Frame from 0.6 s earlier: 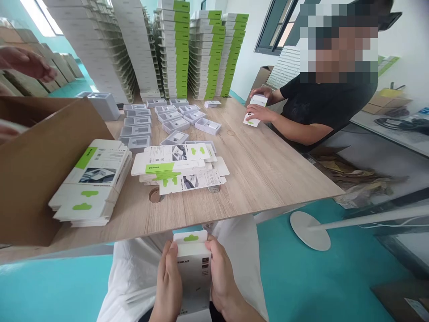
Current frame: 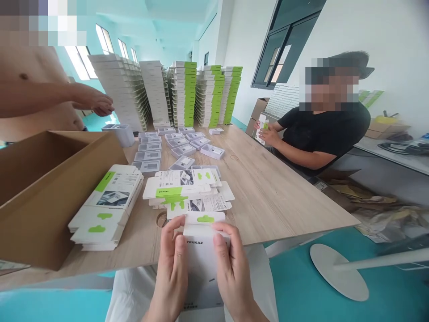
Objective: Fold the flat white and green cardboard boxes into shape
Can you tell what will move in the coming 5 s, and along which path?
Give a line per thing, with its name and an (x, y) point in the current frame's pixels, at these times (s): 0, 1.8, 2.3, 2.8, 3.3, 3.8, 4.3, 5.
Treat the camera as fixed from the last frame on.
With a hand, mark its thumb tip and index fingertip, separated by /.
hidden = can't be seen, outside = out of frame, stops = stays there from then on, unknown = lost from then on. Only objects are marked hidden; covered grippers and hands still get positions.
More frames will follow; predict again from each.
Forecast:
white and green cardboard box: (202, 261) (255, 183) stops
white and green cardboard box: (180, 183) (179, 183) (198, 227) (196, 264) (199, 267) (195, 260) (202, 253) (198, 295)
left hand: (175, 231)/(181, 220) (164, 200)/(173, 192) (179, 233)/(181, 238) (185, 296)/(195, 245) (192, 308)/(214, 260) (198, 252)/(200, 255) (190, 251)/(185, 265) (186, 280)/(187, 276)
right hand: (215, 234)/(209, 230) (265, 191)/(275, 193) (213, 204)/(217, 187) (199, 236)/(209, 237) (202, 245)/(209, 238) (203, 241)/(193, 236) (210, 234)/(206, 228) (210, 269)/(196, 272)

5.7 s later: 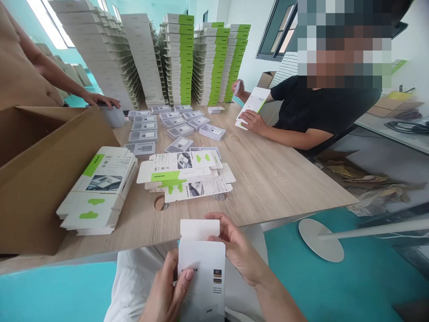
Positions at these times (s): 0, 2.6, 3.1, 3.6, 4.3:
white and green cardboard box: (202, 279) hidden hidden (202, 270) (214, 305)

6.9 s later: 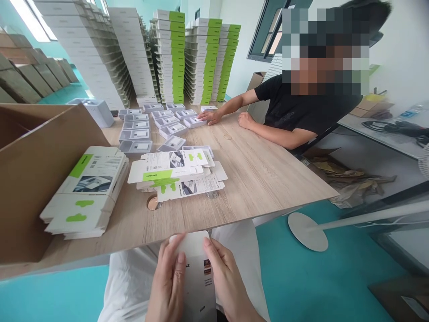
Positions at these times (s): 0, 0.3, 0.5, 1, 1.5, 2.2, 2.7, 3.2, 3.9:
white and green cardboard box: (195, 278) (192, 278) (193, 279) (190, 273) (187, 262) (178, 251) (184, 251) (189, 251) (187, 225)
left hand: (177, 248)/(179, 234) (175, 248)/(176, 234) (177, 249)/(178, 237) (185, 254)/(182, 247) (172, 239)/(177, 242) (162, 227)/(173, 229) (166, 228)/(172, 231) unknown
right hand: (199, 238)/(204, 260) (205, 244)/(203, 261) (207, 245)/(202, 250) (199, 252)/(199, 246) (201, 238)/(199, 245) (206, 228)/(206, 228) (200, 229)/(189, 234) (209, 220)/(198, 213) (206, 229)/(197, 217)

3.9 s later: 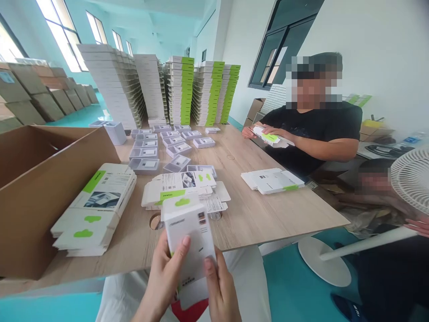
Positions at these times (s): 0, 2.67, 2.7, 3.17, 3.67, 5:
white and green cardboard box: (190, 248) (225, 170) stops
white and green cardboard box: (178, 186) (189, 277) (189, 278) (191, 267) (197, 275) (189, 293)
right hand: (208, 254)/(199, 240) (196, 260)/(202, 250) (197, 261)/(202, 250) (200, 244)/(204, 218) (207, 254)/(196, 252) (200, 284)/(191, 268)

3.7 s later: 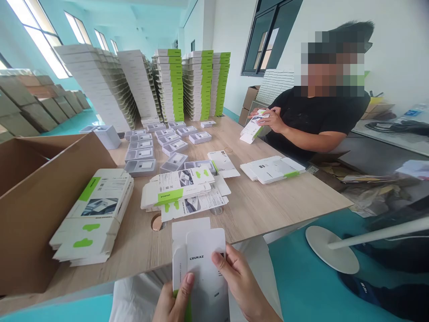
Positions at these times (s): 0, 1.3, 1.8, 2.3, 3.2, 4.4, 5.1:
white and green cardboard box: (202, 273) (194, 293) (198, 293) (205, 314) outside (199, 270) (194, 227)
left hand: (187, 269)/(191, 282) (188, 284)/(184, 265) (188, 287)/(176, 282) unknown
right hand: (209, 251)/(199, 250) (205, 283)/(195, 267) (231, 258)/(217, 259) (211, 279)/(187, 268) (212, 299)/(241, 295) (227, 259)/(190, 242) (210, 209)/(191, 213)

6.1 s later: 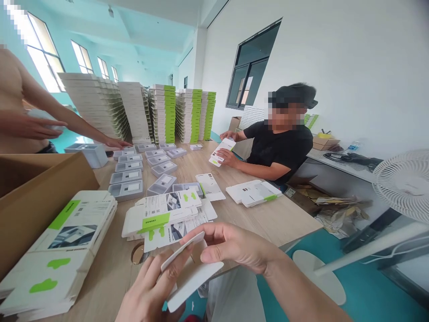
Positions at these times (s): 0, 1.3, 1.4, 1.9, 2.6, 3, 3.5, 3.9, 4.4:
white and green cardboard box: (191, 271) (176, 238) (175, 237) (176, 227) stops
left hand: (165, 280)/(188, 246) (161, 230)/(167, 222) (163, 223)/(167, 217) (166, 215)/(164, 219) (169, 220)/(169, 210) (173, 219)/(171, 212) (173, 221)/(174, 216) (172, 223)/(173, 209) (174, 225)/(176, 209)
right hand: (197, 264)/(182, 244) (187, 219)/(182, 229) (184, 218)/(180, 221) (184, 216)/(184, 211) (188, 204)/(186, 213) (183, 215)/(180, 205) (183, 217)/(181, 213) (183, 219)/(186, 208) (188, 209)/(187, 205)

